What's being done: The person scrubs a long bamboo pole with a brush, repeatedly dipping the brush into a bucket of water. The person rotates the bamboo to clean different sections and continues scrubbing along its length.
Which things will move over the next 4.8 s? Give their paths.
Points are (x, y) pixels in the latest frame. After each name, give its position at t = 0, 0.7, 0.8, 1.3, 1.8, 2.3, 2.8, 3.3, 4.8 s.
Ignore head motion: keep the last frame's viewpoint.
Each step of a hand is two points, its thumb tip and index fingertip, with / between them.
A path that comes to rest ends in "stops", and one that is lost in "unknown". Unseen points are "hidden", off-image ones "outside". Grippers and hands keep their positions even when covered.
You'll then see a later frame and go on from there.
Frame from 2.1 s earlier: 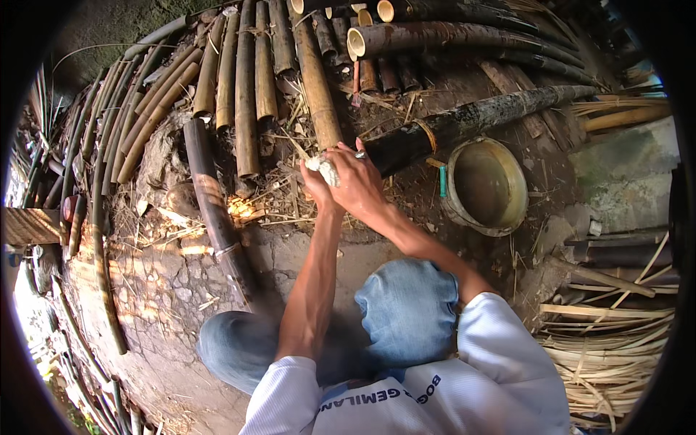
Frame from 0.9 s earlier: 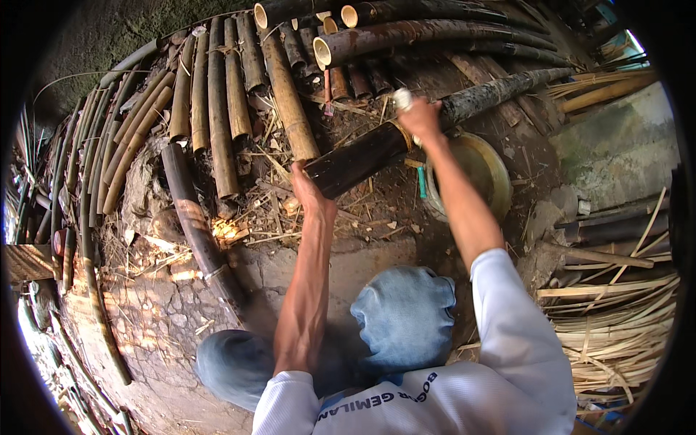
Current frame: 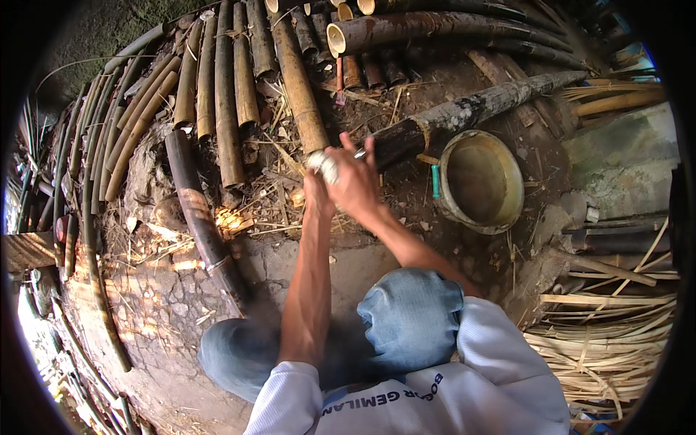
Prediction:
long dark bamboo pole: (451, 116) (436, 107) (466, 121) (474, 110) (455, 111) (438, 106) (456, 120) (484, 101) (455, 114)
white scrubbing wad: (323, 165) (302, 166) (396, 129) (439, 101) (383, 129) (325, 140) (395, 124) (414, 102) (388, 114)
left hand: (310, 158)/(327, 152) (290, 154)/(303, 147) (331, 153)/(344, 151) (324, 156)/(333, 150) (309, 148)/(320, 148) (293, 150)/(312, 139) (310, 153)/(336, 144) (323, 125)/(328, 135) (300, 161)/(322, 152)
right hand: (320, 173)/(327, 155) (304, 169)/(312, 152) (396, 129)/(406, 122) (432, 106)/(438, 104) (381, 144)/(403, 116) (330, 148)/(330, 133) (387, 131)/(396, 113) (409, 113)/(413, 102) (385, 123)/(386, 119)

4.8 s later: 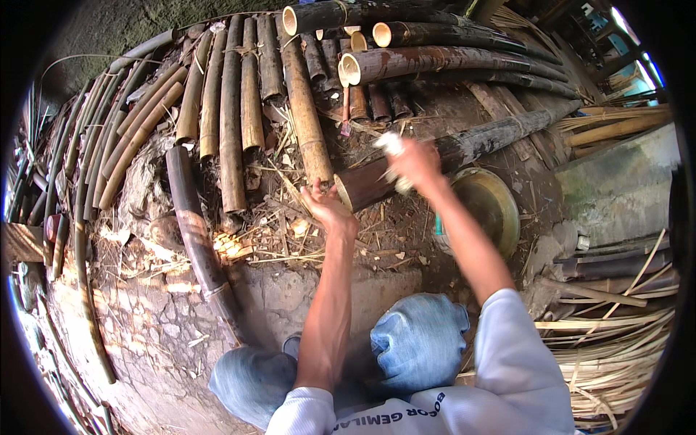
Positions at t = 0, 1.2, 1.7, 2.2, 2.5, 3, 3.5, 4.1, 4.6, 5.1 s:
long dark bamboo pole: (457, 149) (467, 146) (459, 144) (473, 138) (443, 159) (331, 193) (320, 204) (291, 222) (290, 224) (289, 215)
white scrubbing wad: (391, 147) (466, 210) (351, 161) (431, 146) (408, 164) (372, 149) (398, 152) (344, 171) (366, 169) (346, 170)
left hand: (299, 189)/(321, 180) (333, 163)/(338, 161) (331, 135)/(329, 138) (383, 196)/(379, 144) (312, 240)/(306, 186) (170, 305)/(156, 264) (182, 296)/(166, 263) (185, 296)/(167, 265) (174, 283)/(166, 264) (176, 304)/(156, 263)
right hand: (388, 156)/(388, 151) (455, 220)/(464, 208) (350, 169)/(355, 154) (419, 150)/(433, 140) (392, 173)/(405, 158) (363, 151)/(375, 143) (391, 159)/(401, 145) (333, 180)/(346, 174) (354, 176)/(372, 158) (339, 176)/(348, 172)

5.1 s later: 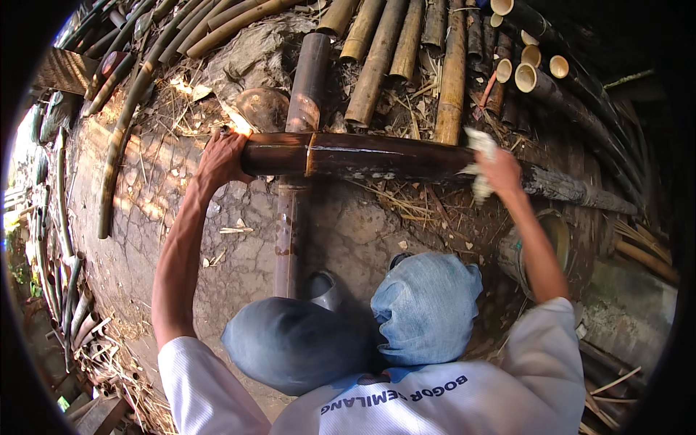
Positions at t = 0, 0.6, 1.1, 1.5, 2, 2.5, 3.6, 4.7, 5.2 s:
long dark bamboo pole: (413, 159) (414, 172) (413, 165) (420, 165) (456, 176) (463, 162) (449, 155) (409, 143) (423, 159)
white scrubbing wad: (481, 152) (360, 146) (344, 154) (349, 144) (361, 138) (435, 144) (351, 125) (447, 130) (519, 154)
left hand: (244, 181)/(247, 130) (245, 166)/(246, 142) (252, 156)/(251, 132) (245, 159)/(243, 134) (250, 160)/(250, 135) (247, 152)/(251, 118) (247, 165)/(254, 124) (240, 161)/(241, 127) (252, 183)/(260, 139)
right hand: (474, 154)/(479, 155) (350, 146)/(355, 145) (351, 164)/(342, 139) (351, 147)/(360, 127) (360, 140)/(375, 129) (434, 147)/(448, 133) (347, 134)/(365, 118) (442, 127)/(452, 119) (511, 159)/(516, 152)

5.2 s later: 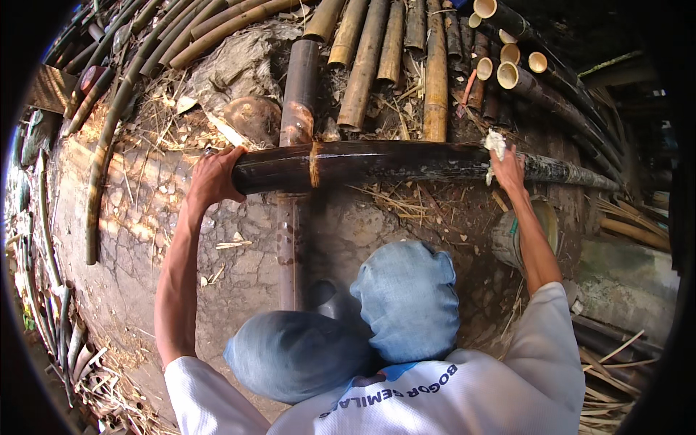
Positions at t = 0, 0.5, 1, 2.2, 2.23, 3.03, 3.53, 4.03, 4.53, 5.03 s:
long dark bamboo pole: (408, 160) (397, 158) (398, 153) (423, 148) (422, 148) (425, 145) (428, 156) (436, 158) (443, 164) (435, 166)
white scrubbing wad: (495, 145) (421, 140) (351, 141) (307, 141) (325, 145) (491, 133) (496, 149) (500, 148) (512, 151) (499, 151)
left hand: (240, 200)/(243, 155) (230, 203)/(234, 158) (223, 198)/(225, 169) (233, 178)/(234, 131) (228, 183)/(228, 137) (229, 181)/(234, 136) (226, 198)/(228, 153) (227, 198)/(225, 152) (229, 194)/(228, 155) (227, 200)/(222, 165)
right hand: (488, 150)/(492, 144) (415, 140)/(428, 135) (348, 144)/(358, 128) (311, 151)/(314, 126) (330, 150)/(336, 123) (473, 138)/(482, 125) (470, 149)/(486, 137) (479, 148)/(487, 142) (501, 154)/(510, 149) (487, 155)/(492, 152)

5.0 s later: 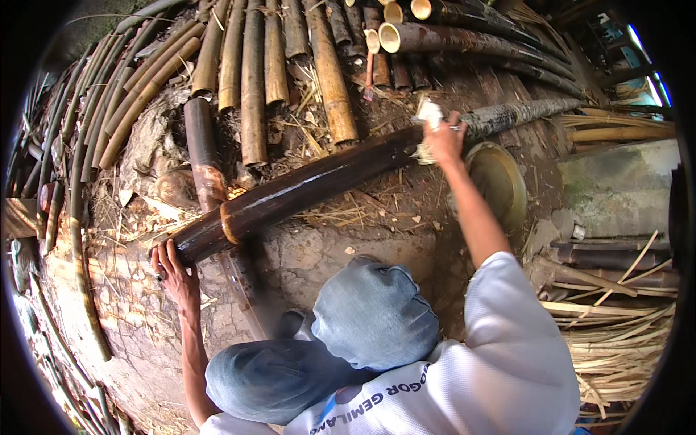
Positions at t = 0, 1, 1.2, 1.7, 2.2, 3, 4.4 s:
long dark bamboo pole: (364, 160) (363, 145) (338, 144) (337, 140) (328, 153) (318, 155) (286, 152)
white scrubbing wad: (428, 116) (248, 179) (315, 141) (232, 170) (197, 196) (263, 160) (163, 210)
left hand: (186, 265)/(167, 239) (185, 247)/(190, 209) (185, 252)/(169, 203) (188, 234)/(174, 194) (198, 238)/(184, 202) (187, 247)/(163, 215) (134, 239)/(166, 213)
right hand: (416, 127)/(423, 121) (261, 182)/(260, 159) (313, 145)/(319, 120) (240, 182)/(234, 156) (215, 198)/(209, 180) (251, 168)/(250, 147) (174, 210)/(153, 195)

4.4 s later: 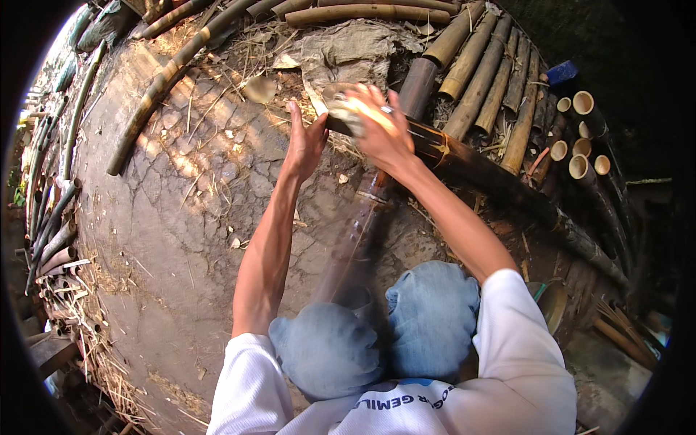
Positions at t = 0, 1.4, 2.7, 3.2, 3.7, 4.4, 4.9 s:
long dark bamboo pole: (489, 179) (494, 183) (515, 218) (500, 212) (501, 224) (500, 227) (509, 211)
white scrubbing wad: (348, 112) (547, 303) (484, 190) (457, 176) (478, 197) (559, 240) (565, 238)
left hand: (294, 104)/(327, 113) (333, 103)/(330, 87) (401, 192)/(424, 149) (367, 189)/(391, 145) (368, 198)/(395, 154) (369, 202)/(389, 155) (374, 166)/(400, 124)
right hand: (358, 122)/(353, 92) (555, 298)/(551, 285) (491, 195)/(502, 185) (470, 196)/(484, 177) (485, 212)/(496, 196) (547, 235)/(561, 230) (547, 233)/(560, 226)

